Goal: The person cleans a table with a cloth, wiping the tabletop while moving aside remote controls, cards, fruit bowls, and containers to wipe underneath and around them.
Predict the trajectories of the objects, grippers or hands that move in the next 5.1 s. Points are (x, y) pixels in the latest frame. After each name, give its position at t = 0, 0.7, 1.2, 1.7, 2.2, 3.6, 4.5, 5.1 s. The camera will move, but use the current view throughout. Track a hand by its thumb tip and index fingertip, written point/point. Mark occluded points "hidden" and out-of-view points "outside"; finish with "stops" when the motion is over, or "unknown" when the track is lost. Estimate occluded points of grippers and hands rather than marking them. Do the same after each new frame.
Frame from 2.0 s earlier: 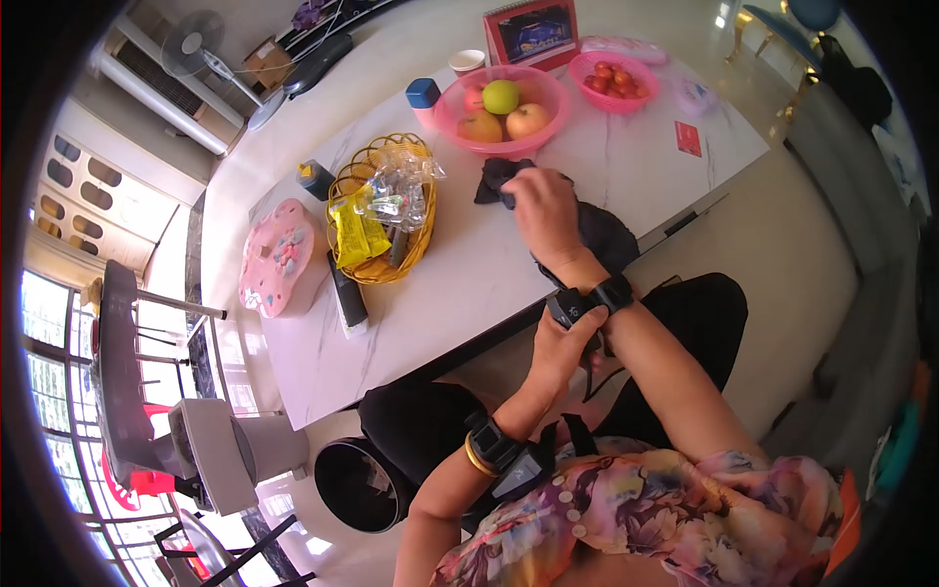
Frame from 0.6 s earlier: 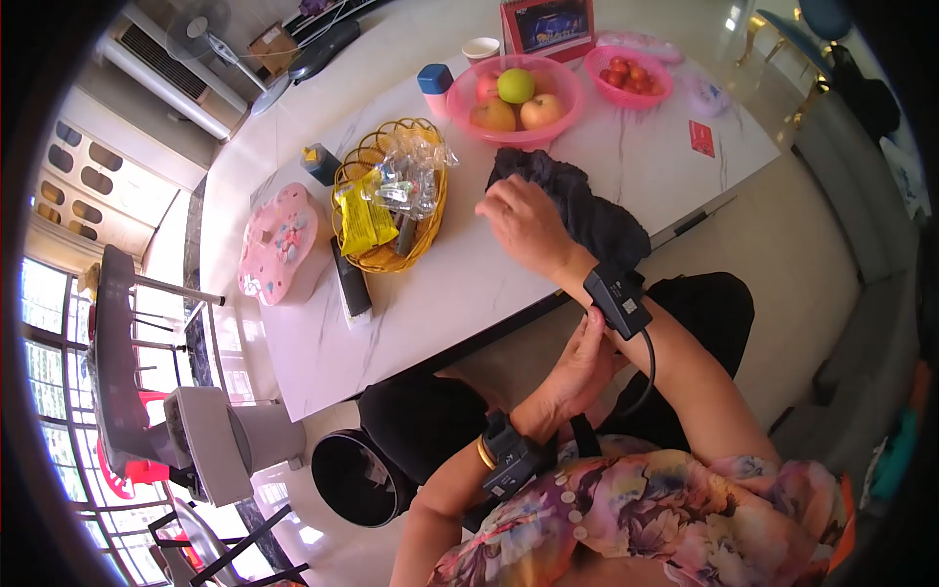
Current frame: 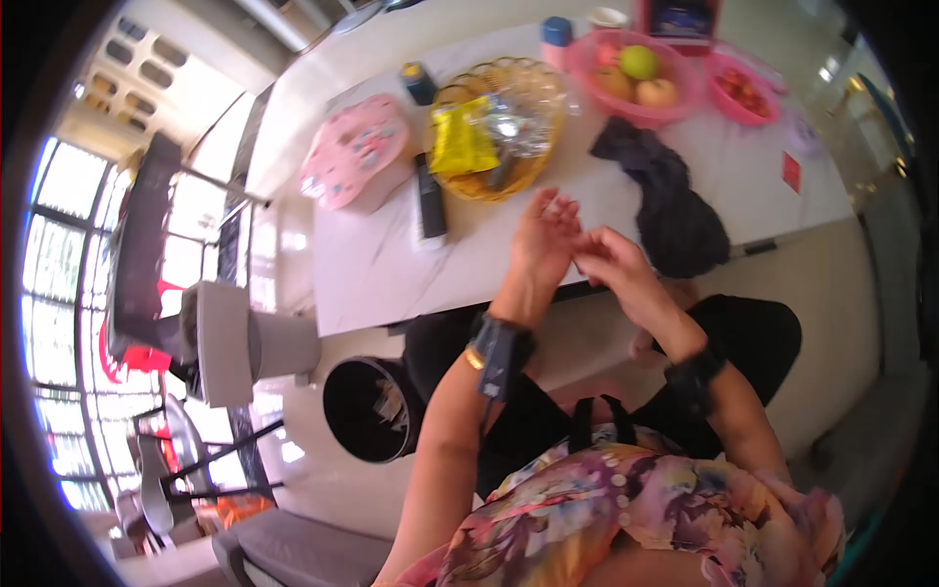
dark gray cloth: (666, 198) (666, 198) (666, 198) (666, 198) (622, 228) (723, 190) (723, 190) (776, 196)
red and white card: (791, 172) (791, 172) (791, 172) (791, 172) (791, 172) (794, 167) (638, 199) (609, 196)
left hand: (540, 187)/(553, 188) (594, 218)/(590, 216) (598, 322)/(598, 319) (601, 234)/(602, 231) (576, 166)/(583, 165) (647, 206)/(647, 207) (637, 193)/(642, 194) (610, 191)/(611, 192)
right hand: (580, 257)/(576, 239) (525, 376)/(503, 359) (491, 408)/(485, 372) (624, 261)/(623, 197) (614, 243)/(601, 220) (785, 169)/(794, 165) (670, 187)/(673, 151) (810, 210)/(809, 183)

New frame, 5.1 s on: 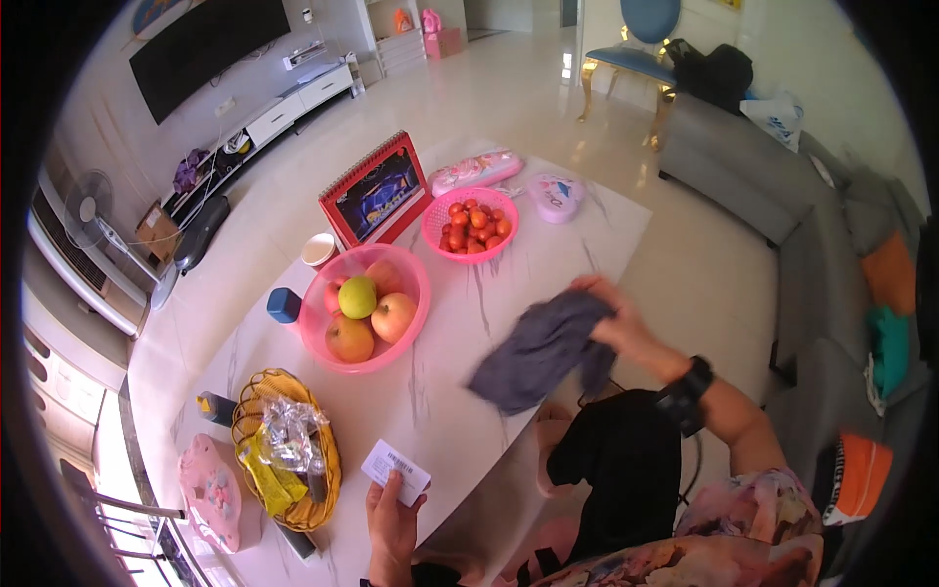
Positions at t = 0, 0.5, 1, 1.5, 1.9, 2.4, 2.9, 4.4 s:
dark gray cloth: (543, 349) (618, 214) (524, 325) (511, 343) (497, 334) (367, 568) outside (448, 415)
red and white card: (396, 471) (412, 461) (417, 464) (397, 485) (351, 528) (281, 575) outside (365, 516)
left hand: (393, 469)/(397, 462) (404, 459)/(410, 455) (412, 461)/(416, 458) (392, 481)/(395, 472) (352, 531)/(351, 516) (279, 579)/(275, 566) outside (360, 525)/(351, 504)
right hand: (589, 325)/(574, 293) (611, 198)/(622, 185) (527, 363)/(514, 319) (501, 387)/(508, 322) (471, 360)/(486, 304) outside/(362, 569) outside/(251, 573) (440, 419)/(437, 383)

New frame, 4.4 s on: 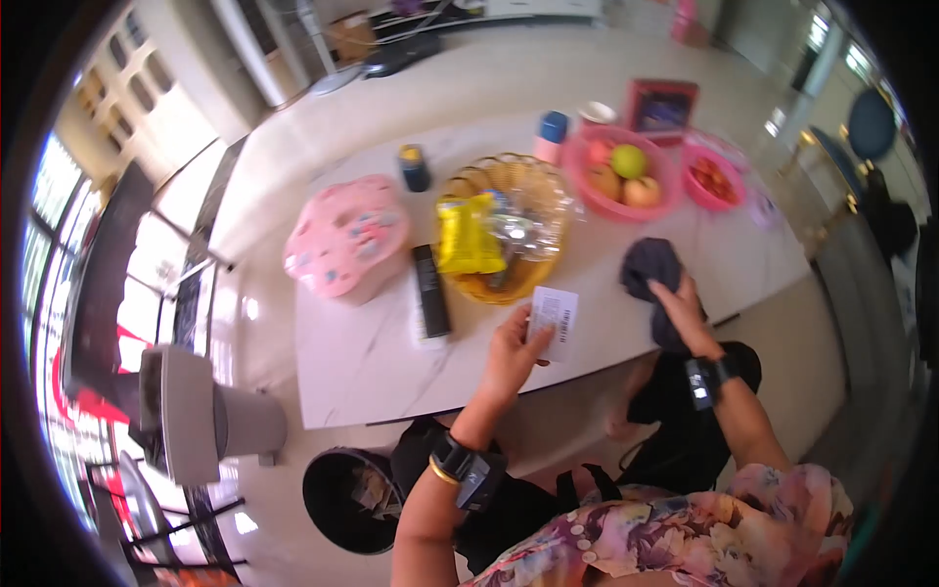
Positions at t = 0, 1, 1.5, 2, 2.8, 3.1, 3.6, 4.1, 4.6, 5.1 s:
dark gray cloth: (659, 286) (619, 350) (684, 355) (738, 257) (685, 295) (582, 352) (657, 307) (574, 357) (619, 328) (612, 326)
red and white card: (552, 323) (634, 260) (646, 241) (636, 242) stops
left hand: (551, 325)/(547, 304) (645, 263)/(647, 245) (648, 244)/(657, 236) (643, 257)/(642, 243) (600, 290)/(597, 277) (552, 267)/(556, 254) (299, 304)/(284, 309) (297, 292)/(304, 290) (324, 276)/(325, 281) (327, 273)/(310, 271)
right hand: (650, 285)/(661, 259) (604, 383)/(610, 338) (688, 369)/(695, 334) (725, 259)/(741, 238) (671, 315)/(682, 280) (573, 387)/(570, 344) (646, 325)/(659, 289) (574, 383)/(571, 345) (617, 355)/(629, 315) (616, 352)/(628, 311)

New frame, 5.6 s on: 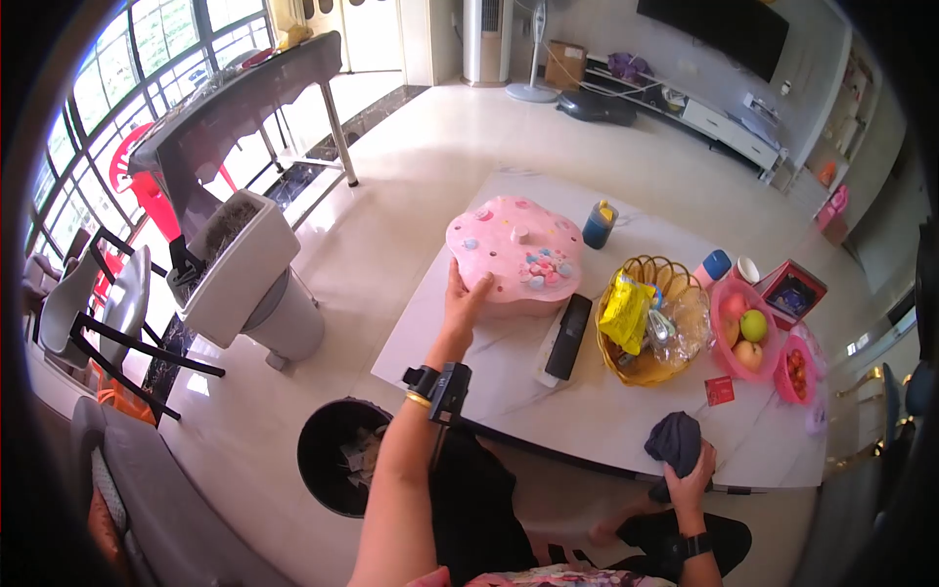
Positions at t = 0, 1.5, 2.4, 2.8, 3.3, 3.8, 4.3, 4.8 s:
dark gray cloth: (676, 445) (559, 339) (439, 400) (539, 458) (505, 442) (663, 428) (674, 432) (674, 432)
pink flower-shaped lidded box: (515, 252) (501, 389) (513, 372) (501, 385) (511, 370) (510, 386) stops
yellow wicker basket with packets: (653, 320) (653, 320) (653, 320) (653, 320) (653, 320) (653, 320) (652, 322) (672, 303)
left hand: (488, 271)/(461, 252) (452, 404)/(422, 382) (395, 420)/(416, 391) (375, 404)/(416, 387) (426, 399)/(436, 390) (429, 399)/(435, 391) stops
right hand: (668, 464)/(696, 436) (558, 356)/(579, 316) (422, 431)/(416, 385) (540, 486)/(538, 451) (507, 475)/(503, 443) (668, 436)/(685, 403) (670, 355)/(672, 354) (700, 338)/(691, 330)

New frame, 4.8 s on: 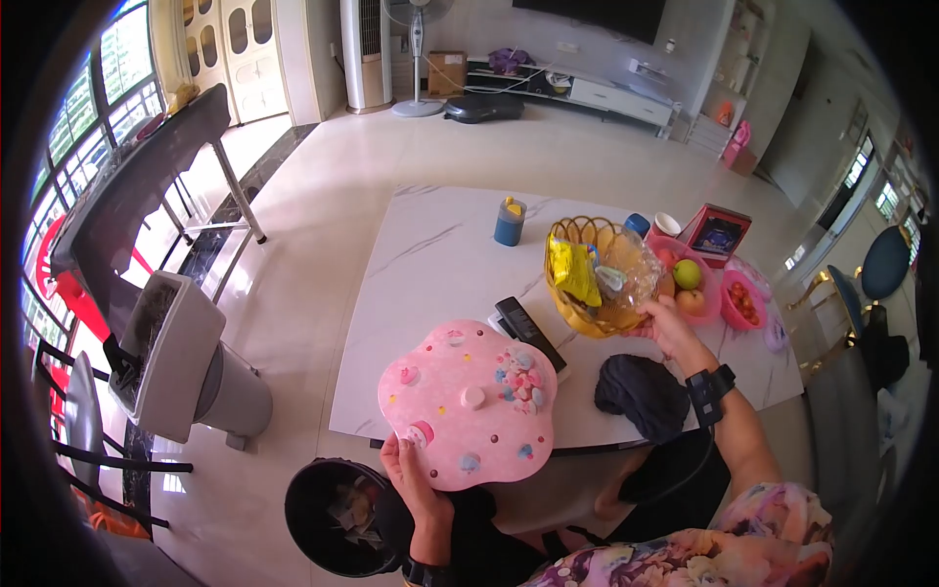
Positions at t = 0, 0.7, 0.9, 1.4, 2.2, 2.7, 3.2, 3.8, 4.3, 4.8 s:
dark gray cloth: (641, 393) (641, 393) (641, 393) (641, 393) (641, 393) (638, 386) (495, 280) (515, 282) (492, 295) (396, 246)
pink flower-shaped lidded box: (468, 402) (468, 406) (469, 405) (438, 417) (407, 384) stops
yellow wicker basket with packets: (603, 276) (572, 212) stops
black remote control: (530, 333) (530, 333) (530, 333) (527, 324) (576, 387) (561, 404) (546, 407) (544, 413) (470, 391) (464, 377)
white remote control: (503, 326) (503, 326) (503, 326) (516, 335) (555, 396) (540, 406) (524, 404) (520, 411) (437, 395) (434, 379)
left hand: (402, 438)/(400, 430) (401, 437)/(398, 429) (402, 439)/(399, 432) (370, 452)/(356, 447) (569, 440)/(535, 406) (577, 398)/(569, 384) (562, 403)/(555, 385) (559, 413)/(552, 392) (492, 404)/(485, 369) (480, 382)/(480, 365)
right hand: (640, 301)/(629, 296) (589, 227)/(583, 227) (584, 249)/(586, 252) (536, 360)/(544, 300) (578, 434)/(593, 362) (616, 413)/(624, 361) (474, 294)/(481, 258) (497, 286)/(510, 256) (470, 308)/(470, 268) (380, 267)/(373, 239)

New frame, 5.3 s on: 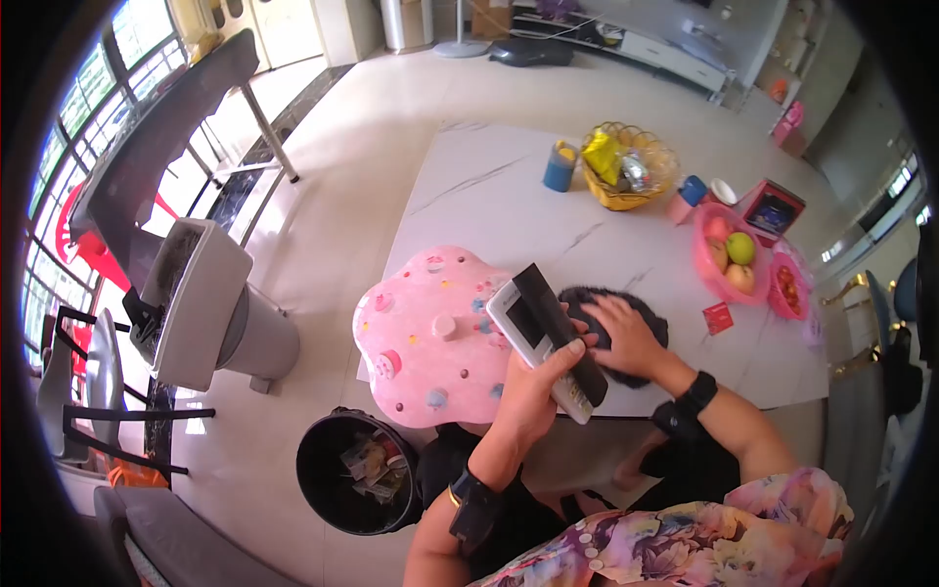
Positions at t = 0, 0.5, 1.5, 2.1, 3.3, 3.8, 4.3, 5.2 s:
dark gray cloth: (616, 332) (569, 339) stops
black remote control: (559, 333) (676, 338) (755, 371) (741, 355) (752, 374) (772, 412) (786, 441) (660, 281)
white remote control: (534, 349) (656, 354) (706, 379) (689, 369) (555, 302) hidden hidden hidden
left hand: (582, 342)/(566, 306) (694, 351)/(681, 327) (692, 325)/(729, 348) (669, 309)/(722, 331) (531, 278)/(534, 269) unknown
right hand: (588, 348)/(585, 300) (699, 412)/(718, 336) (772, 377)/(742, 359) (760, 358)/(733, 345) (761, 381)/(742, 366) unknown

